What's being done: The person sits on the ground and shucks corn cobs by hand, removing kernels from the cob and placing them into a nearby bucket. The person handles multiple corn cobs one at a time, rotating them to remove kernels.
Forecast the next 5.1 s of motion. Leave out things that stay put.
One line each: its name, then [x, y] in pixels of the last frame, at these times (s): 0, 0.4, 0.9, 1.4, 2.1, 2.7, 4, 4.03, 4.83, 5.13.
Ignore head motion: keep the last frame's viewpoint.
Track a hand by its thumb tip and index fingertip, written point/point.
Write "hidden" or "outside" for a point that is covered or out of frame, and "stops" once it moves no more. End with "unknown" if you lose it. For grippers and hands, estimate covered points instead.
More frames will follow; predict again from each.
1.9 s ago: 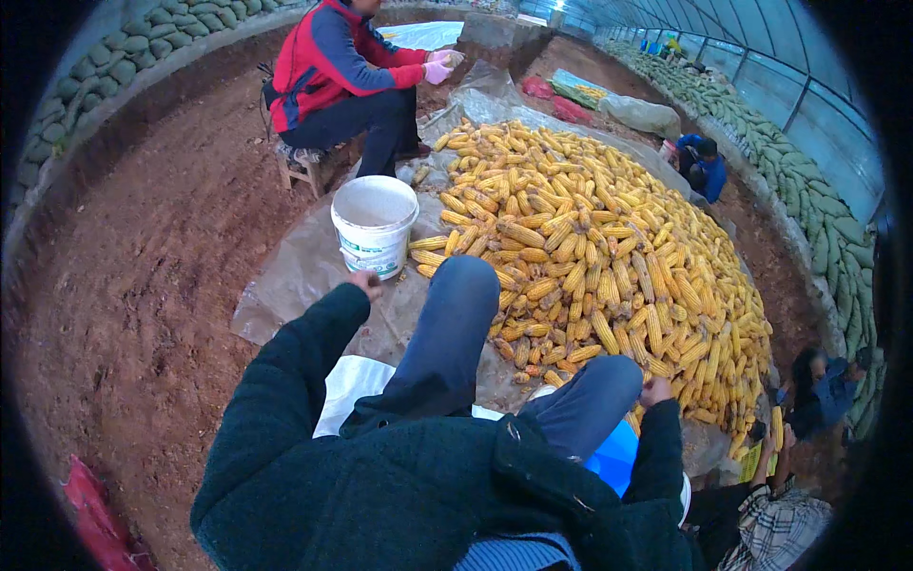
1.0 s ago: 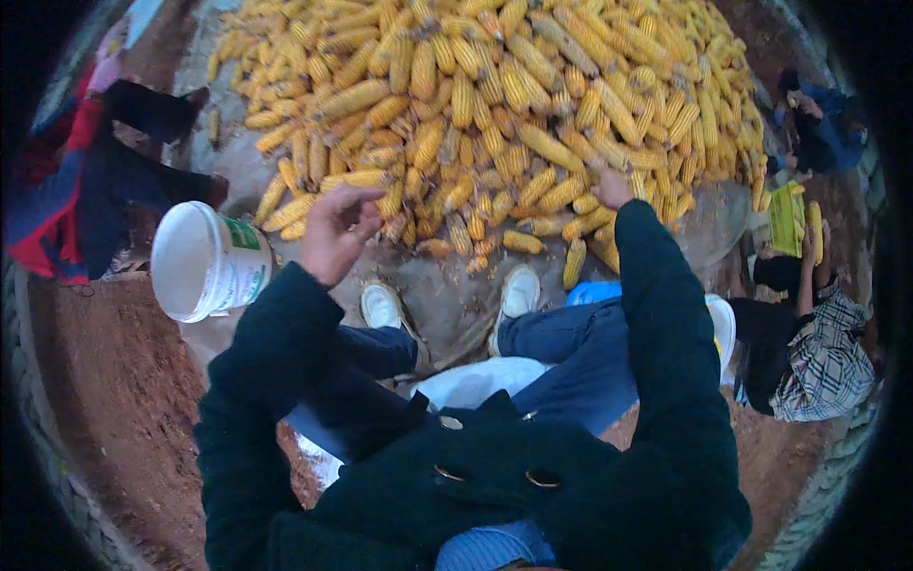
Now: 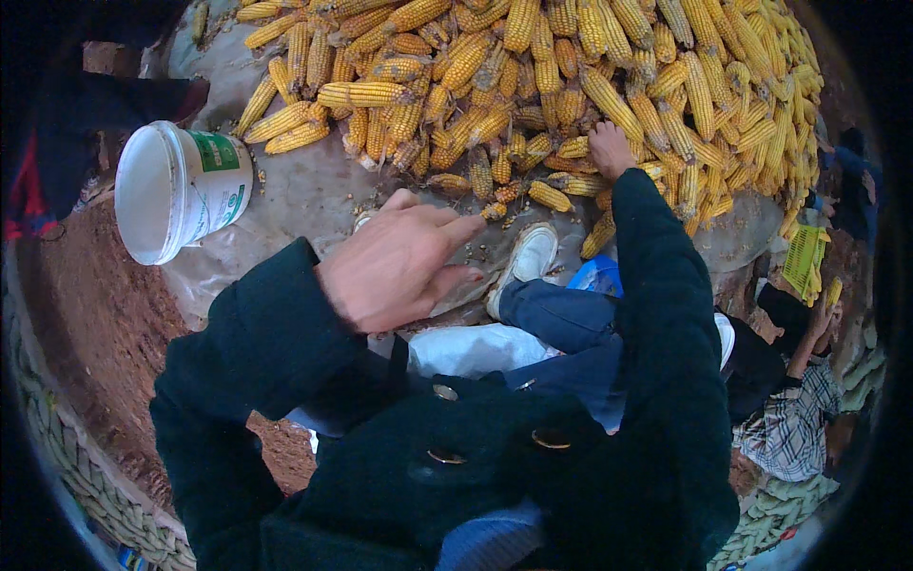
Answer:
yellow corn cob: [582, 146] [608, 102] [501, 126] [487, 149] [515, 189] [531, 211] [518, 189] [518, 187] [472, 148] [486, 160]
left hand: [467, 273]/[482, 222] [492, 218]/[484, 183] [486, 121]/[511, 109] [444, 139]/[507, 128] [503, 174]/[527, 152] [536, 215]/[548, 186] [532, 208]/[522, 156] [530, 205]/[521, 155] [438, 135]/[484, 123] [463, 150]/[496, 129]
right hand: [594, 147]/[598, 142] [626, 139]/[614, 133] [547, 201]/[547, 167] [584, 180]/[569, 158] [572, 182]/[570, 160] [706, 171]/[690, 161] [601, 178]/[595, 169] [605, 178]/[599, 169] [513, 293]/[502, 270] [528, 240]/[519, 223]

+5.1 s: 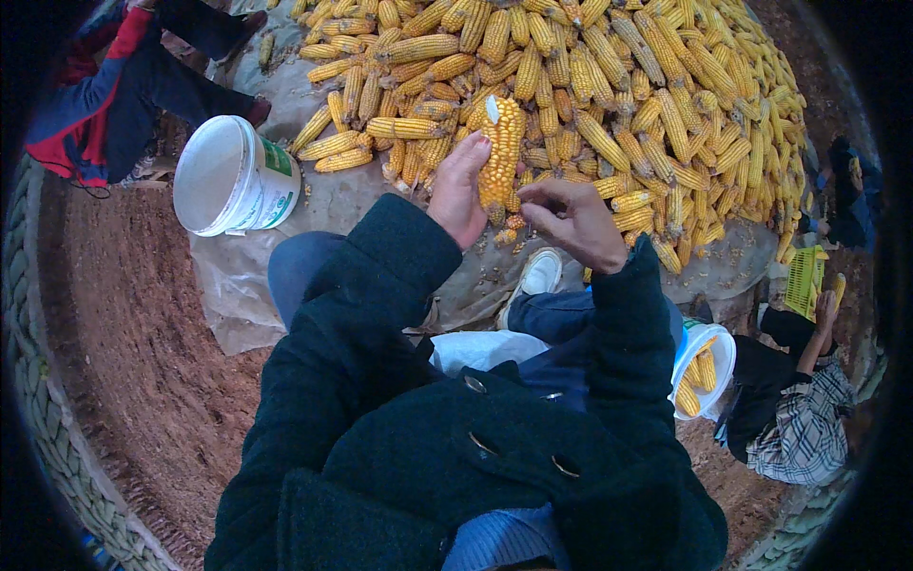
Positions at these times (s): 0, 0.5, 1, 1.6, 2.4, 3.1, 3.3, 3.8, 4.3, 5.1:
yellow corn cob: [498, 153] [507, 154] [514, 160] [523, 170] [516, 157] [521, 159] [508, 154] [515, 154] [530, 166] [538, 176]
left hand: [483, 143]/[504, 134] [498, 164]/[508, 128] [511, 180]/[506, 131] [530, 196]/[516, 141] [512, 176]/[521, 134] [518, 176]/[522, 138] [505, 165]/[508, 133] [518, 171]/[511, 130] [531, 184]/[523, 138] [532, 210]/[539, 147]
right hand: [528, 208]/[522, 199] [541, 189]/[539, 170] [540, 184]/[538, 166] [540, 180]/[543, 173] [567, 167]/[567, 145] [609, 158]/[594, 170] [574, 201]/[565, 211] [540, 184]/[544, 151] [579, 159]/[568, 175] [580, 168]/[578, 136]

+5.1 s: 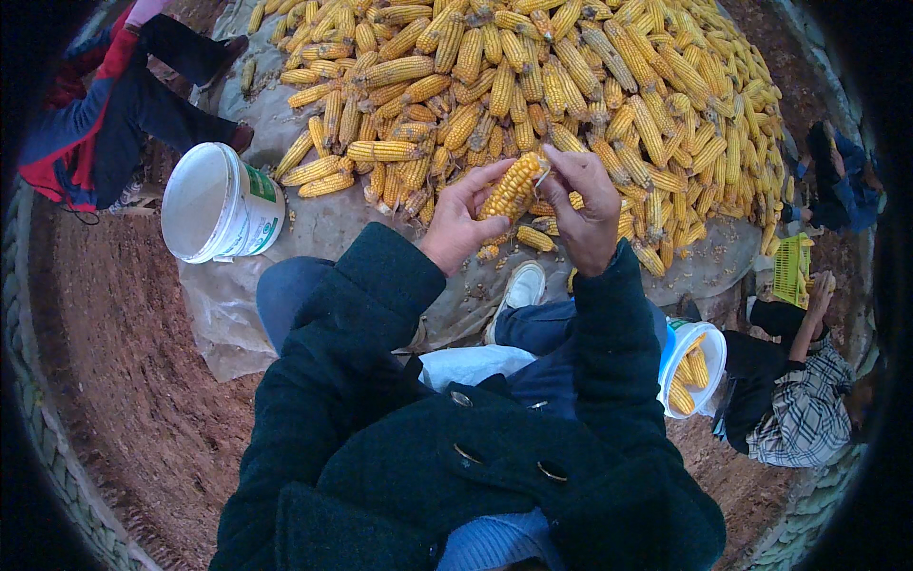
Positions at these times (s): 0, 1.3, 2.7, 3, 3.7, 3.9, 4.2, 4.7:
yellow corn cob: [512, 191] [489, 169] [499, 171] [478, 153] [474, 151] [482, 154] [490, 152] [495, 165]
left hand: [508, 225]/[513, 163] [494, 183]/[478, 137] [500, 188]/[487, 143] [474, 163]/[479, 135] [471, 159]/[474, 130] [484, 172]/[472, 131] [501, 189]/[473, 134] [485, 170]/[473, 138]
right hand: [552, 181]/[549, 150] [530, 245]/[525, 218] [547, 179]/[545, 179] [530, 205]/[534, 196] [515, 229]/[507, 205] [519, 208]/[516, 177] [519, 197]/[520, 168] [524, 190]/[523, 182]

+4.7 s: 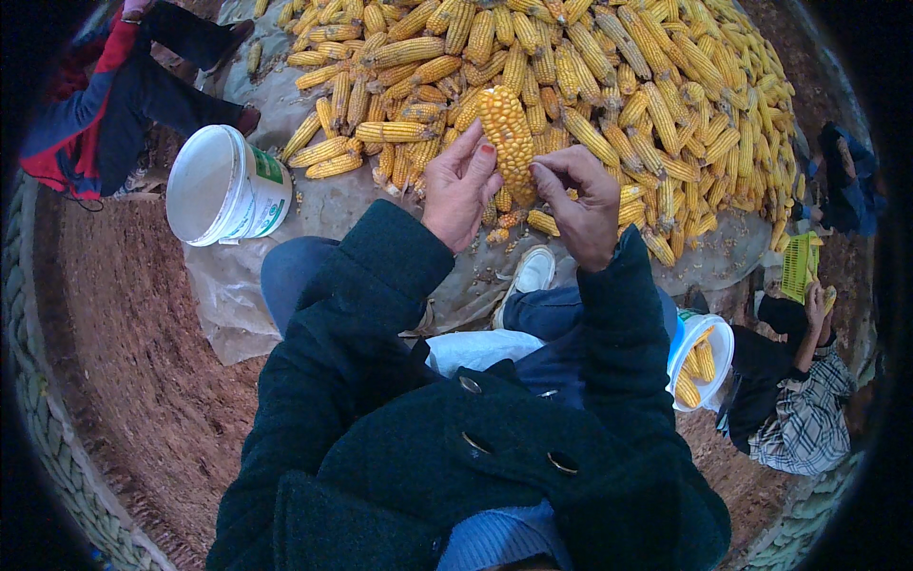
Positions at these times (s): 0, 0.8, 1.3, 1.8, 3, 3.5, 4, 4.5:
yellow corn cob: [508, 146] [511, 149] [500, 145] [483, 138] [503, 152] [511, 154] [493, 150] [497, 154]
left hand: [497, 151]/[485, 118] [496, 152]/[494, 122] [486, 144]/[485, 118] [469, 134]/[479, 117] [505, 161]/[502, 124] [505, 161]/[506, 128] [479, 140]/[502, 127] [475, 141]/[507, 137]
right hand: [537, 172]/[536, 164] [546, 166]/[547, 169] [559, 163]/[553, 166] [544, 198]/[551, 197] [531, 177]/[531, 155] [541, 168]/[545, 169] [558, 160]/[560, 165] [546, 166]/[548, 141]

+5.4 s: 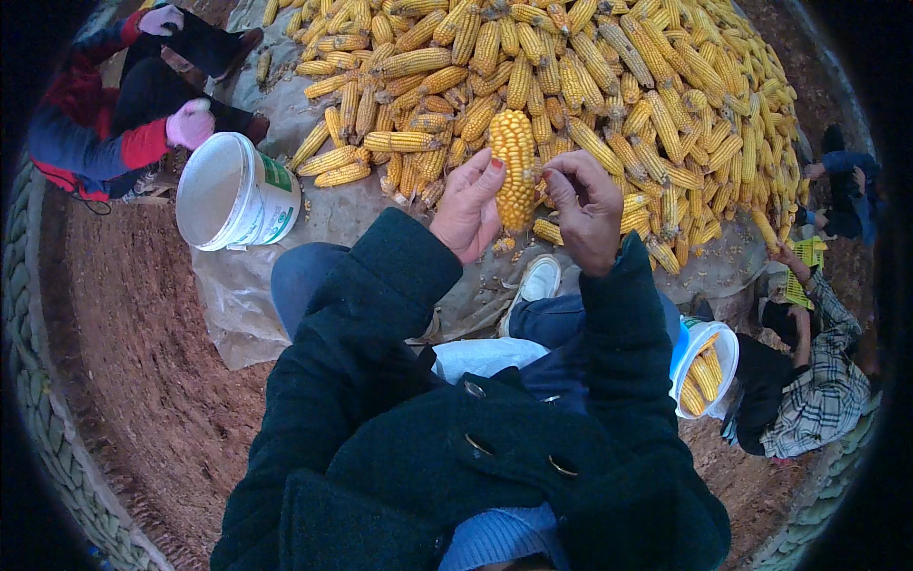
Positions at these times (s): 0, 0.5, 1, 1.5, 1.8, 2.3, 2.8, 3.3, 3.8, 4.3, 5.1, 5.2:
yellow corn cob: [514, 168] [513, 168] [509, 166] [493, 157] [484, 145] [509, 158] [516, 163] [499, 153] [511, 162] [512, 165] [490, 152] [489, 152]
left hand: [500, 160]/[521, 144] [511, 172]/[516, 141] [506, 166]/[512, 140] [469, 143]/[500, 130] [463, 139]/[491, 123] [503, 165]/[503, 131] [519, 182]/[506, 135] [484, 150]/[499, 126] [504, 163]/[510, 135] [516, 175]/[511, 136] [466, 144]/[497, 130] [465, 143]/[497, 130]
right hand: [547, 175]/[546, 173] [538, 179]/[537, 173] [543, 176]/[542, 177] [545, 190]/[555, 185] [536, 193]/[538, 173] [537, 185]/[538, 168] [544, 179]/[547, 181] [545, 181]/[549, 178] [536, 183]/[535, 165] [533, 183]/[537, 186] [545, 177]/[547, 169] [546, 177]/[547, 168]

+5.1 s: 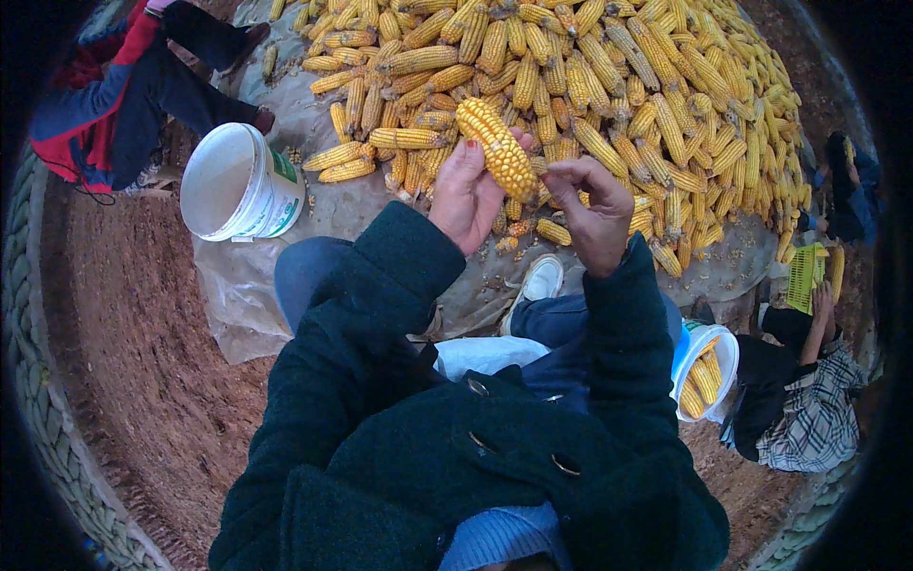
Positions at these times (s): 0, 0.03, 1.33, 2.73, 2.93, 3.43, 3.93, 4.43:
yellow corn cob: [496, 148] [496, 149] [507, 161] [478, 146] [480, 147] [492, 151] [477, 140] [488, 146]
left hand: [473, 139]/[504, 127] [473, 139]/[504, 127] [501, 155]/[516, 141] [461, 133]/[478, 127] [467, 136]/[478, 130] [482, 141]/[484, 131] [461, 129]/[473, 121] [487, 141]/[483, 122]
right hand: [551, 175]/[554, 166] [552, 175]/[553, 165] [544, 173]/[543, 178] [523, 193]/[525, 169] [522, 194]/[526, 167] [544, 176]/[549, 177] [544, 184]/[553, 174] [535, 184]/[537, 168]

